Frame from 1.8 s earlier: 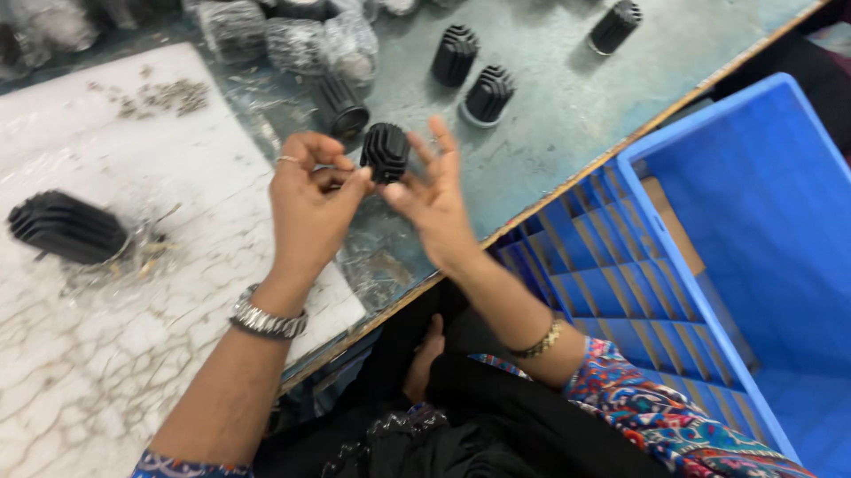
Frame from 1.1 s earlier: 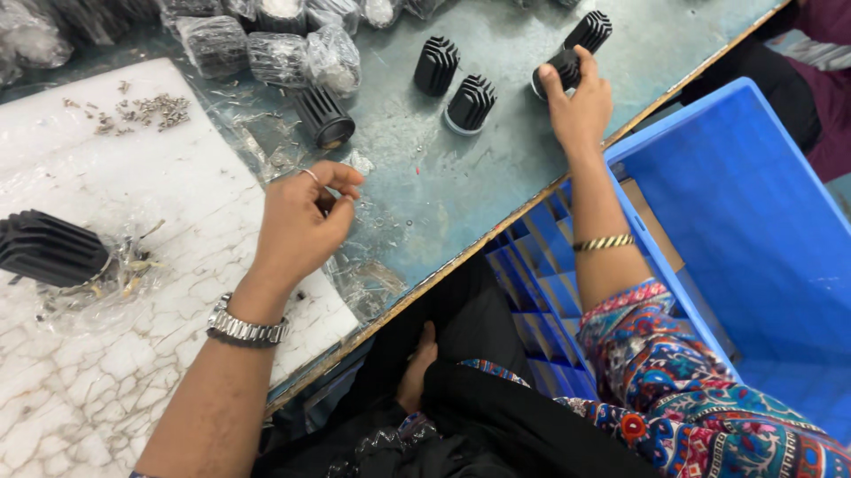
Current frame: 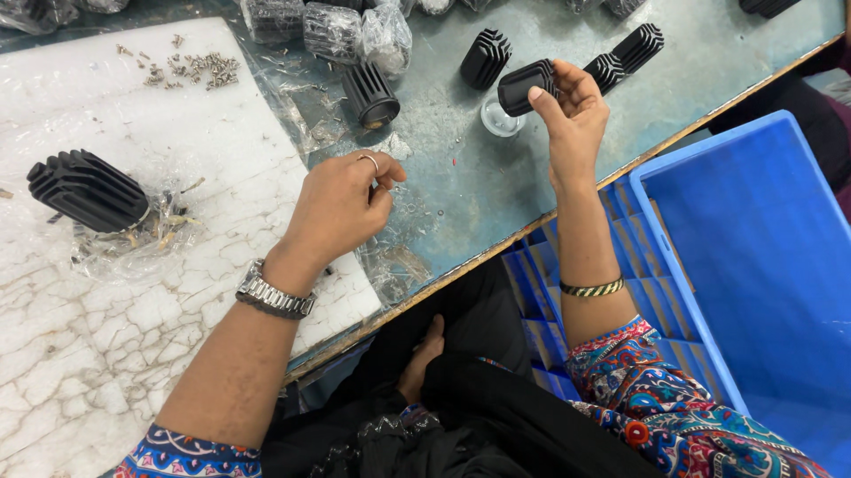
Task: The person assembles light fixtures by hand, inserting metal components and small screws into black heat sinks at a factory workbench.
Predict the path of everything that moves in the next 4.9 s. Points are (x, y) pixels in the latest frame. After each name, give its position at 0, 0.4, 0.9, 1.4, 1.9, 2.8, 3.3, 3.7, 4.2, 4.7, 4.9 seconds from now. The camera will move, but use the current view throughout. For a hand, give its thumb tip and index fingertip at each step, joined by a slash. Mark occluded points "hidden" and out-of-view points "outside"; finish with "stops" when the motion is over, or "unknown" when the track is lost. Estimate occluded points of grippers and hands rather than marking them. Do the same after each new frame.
black finned heat sink: (527, 88) (529, 90) (535, 87) (370, 144) (364, 133) (356, 140) (280, 130) (280, 136) (282, 144) (281, 140) (271, 141)
black finned heat sink: (485, 58) (485, 58) (485, 58) (485, 58) (526, 41) (508, 117) stops
left hand: (379, 188)/(398, 178) (379, 185)/(397, 178) (388, 179)/(401, 173) (343, 115)/(365, 100) (331, 101)/(343, 120) (331, 111)/(358, 102) (267, 94)/(273, 75) (269, 84)/(273, 109) (272, 101)/(274, 120) (268, 105)/(273, 114) (242, 98)/(255, 104)
right hand: (535, 92)/(552, 62) (541, 93)/(564, 52) (541, 90)/(564, 55) (387, 95)/(379, 94) (545, 2)/(517, 2) (494, 96)/(507, 64) (319, 175)/(308, 148) (294, 177)/(310, 159) (302, 190)/(314, 166) (298, 182)/(317, 170) (295, 176)/(310, 166)

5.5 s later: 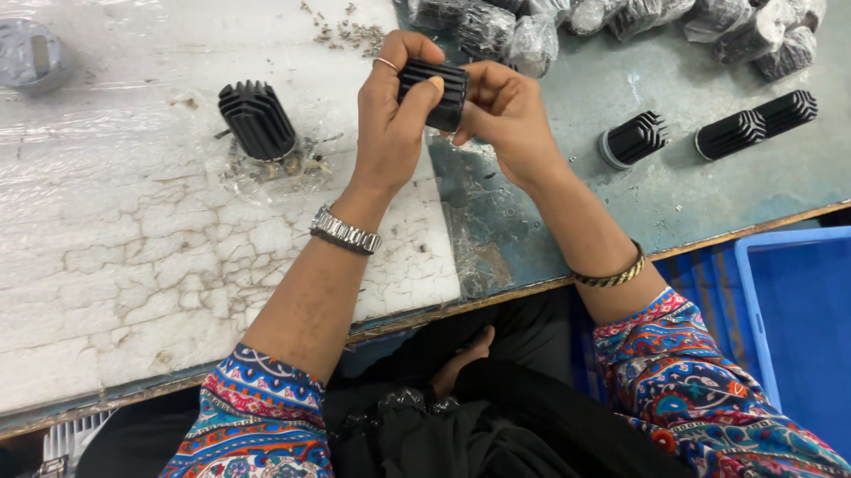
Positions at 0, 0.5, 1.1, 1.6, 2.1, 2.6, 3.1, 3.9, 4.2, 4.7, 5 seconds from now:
black finned heat sink: (433, 94) (452, 112) (455, 111) (446, 110) (453, 120) (456, 128) (453, 134) (451, 128) stops
left hand: (432, 84)/(434, 67) (482, 141)/(450, 79) (478, 150)/(457, 86) (463, 130)/(444, 78) (460, 132)/(455, 80) (467, 145)/(463, 87) (459, 134)/(458, 96) (463, 149)/(451, 93) (473, 150)/(455, 97) (485, 150)/(451, 85) (487, 154)/(448, 96)
right hand: (455, 104)/(452, 82) (472, 87)/(460, 64) (485, 73)/(481, 81) (475, 85)/(464, 83) (467, 104)/(458, 90) (461, 110)/(463, 95) (463, 110)/(466, 103) (465, 121)/(459, 101) (470, 120)/(461, 99) (476, 106)/(465, 85) (480, 105)/(467, 94)

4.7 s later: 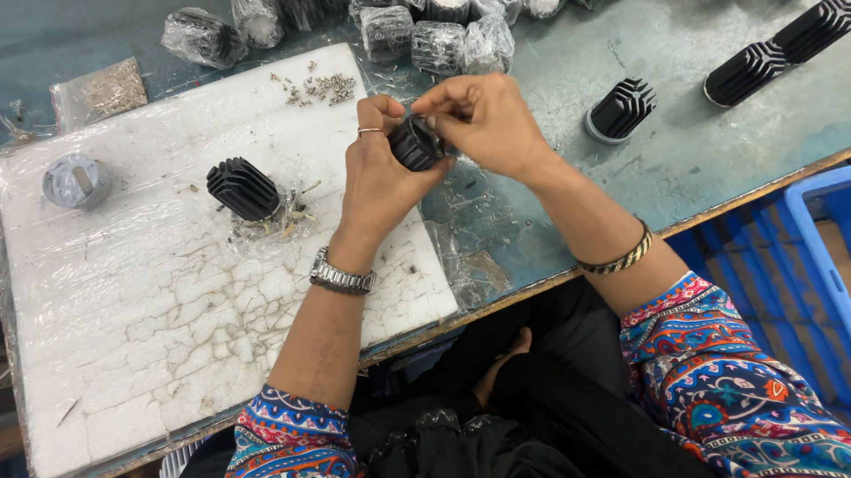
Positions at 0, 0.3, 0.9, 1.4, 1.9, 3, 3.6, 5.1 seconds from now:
black finned heat sink: (416, 142) (417, 146) (417, 144) (411, 138) (402, 136) (383, 131) (398, 137) (401, 135)
strip of black and yellow masking tape: hidden hidden hidden (435, 113) (431, 121) (567, 36) hidden hidden
left hand: (451, 159)/(400, 111) (454, 162)/(401, 121) (461, 163)/(404, 124) (454, 156)/(399, 108) (421, 146)/(394, 107) (385, 132)/(372, 102) (424, 150)/(390, 108) (411, 152)/(387, 112)
right hand: (434, 120)/(417, 105) (439, 118)/(425, 111) (422, 114)/(422, 110) (435, 85)/(424, 98) (436, 86)/(427, 101) outside/(573, 6) (432, 152)/(419, 134) (417, 114)/(413, 108)

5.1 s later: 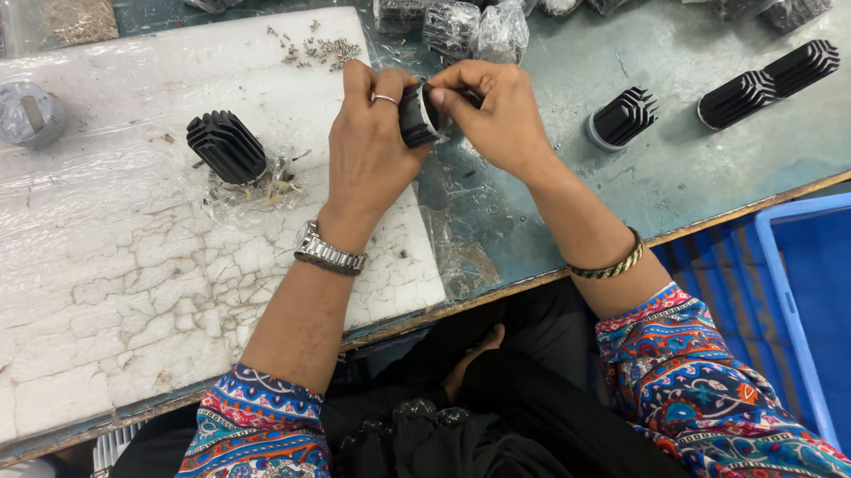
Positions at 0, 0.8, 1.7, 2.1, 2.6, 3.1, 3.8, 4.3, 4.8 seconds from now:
black finned heat sink: (418, 116) (419, 116) (419, 117) (417, 117) (415, 113) (375, 85) (348, 91) (411, 104) (571, 72)
strip of black and yellow masking tape: hidden hidden hidden (467, 137) (455, 141) (480, 83) (432, 150) stops
left hand: (425, 134)/(410, 88) (432, 140)/(421, 77) (434, 130)/(414, 74) (427, 127)/(415, 77) (422, 118)/(407, 71) (419, 104)/(387, 61) (354, 76)/(370, 55) (450, 132)/(411, 55) (454, 127)/(410, 36)
right hand: (436, 95)/(433, 89) (453, 76)/(455, 80) (434, 101)/(428, 94) (447, 86)/(430, 89) (448, 69)/(435, 83) (496, 42)/(475, 45) (421, 119)/(413, 110) (449, 76)/(424, 66) unknown

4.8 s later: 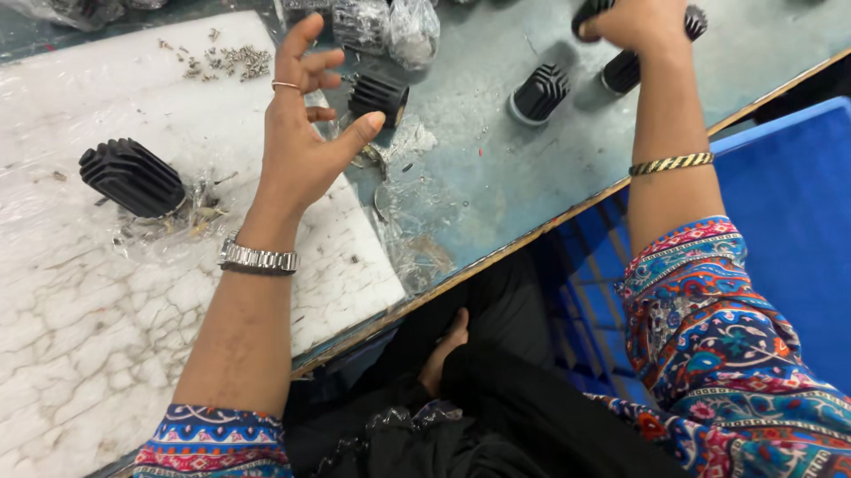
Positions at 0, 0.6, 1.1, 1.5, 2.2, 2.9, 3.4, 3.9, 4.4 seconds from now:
black finned heat sink: (483, 52) (607, 14) stops
black finned heat sink: (540, 93) (540, 93) (540, 93) (547, 77) (552, 66) (552, 62) (553, 60) (547, 35) (535, 26)
black finned heat sink: (378, 100) (373, 95) (618, 90) (624, 89) (618, 92) (610, 92) (597, 91) (590, 88) (551, 82)
left hand: (377, 122)/(315, 31) (339, 121)/(324, 57) (474, 113)/(466, 69) (551, 106)/(532, 42) (563, 77)/(536, 36) (564, 57)/(532, 42) (560, 45)/(539, 43) (556, 24)/(531, 13) outside/(521, 24)

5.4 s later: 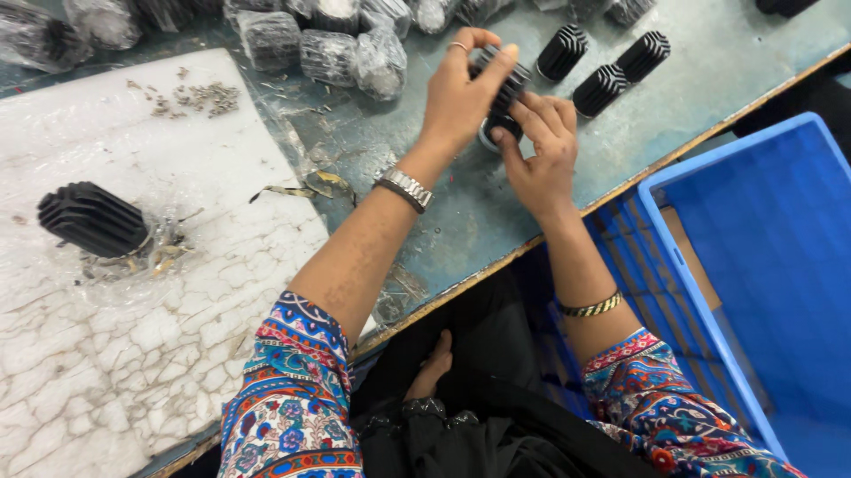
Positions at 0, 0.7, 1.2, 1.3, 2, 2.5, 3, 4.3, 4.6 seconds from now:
black finned heat sink: (503, 80) (498, 58) (418, 99) (396, 96) (344, 96) (345, 100) (339, 97) (299, 84) (328, 85)
left hand: (510, 51)/(494, 45) (490, 29)/(491, 29) (395, 51)/(416, 103) (368, 52)/(401, 91) (331, 53)/(330, 105) (327, 53)/(327, 111) (314, 47)/(336, 93) (268, 47)/(283, 66) (308, 55)/(314, 64)
right hand: (501, 129)/(511, 105) (511, 93)/(522, 78) (428, 80)/(432, 62) (407, 78)/(411, 63) (359, 79)/(350, 64) (363, 80)/(360, 74) (364, 73)/(354, 71) (383, 47)/(371, 37) (360, 60)/(350, 70)

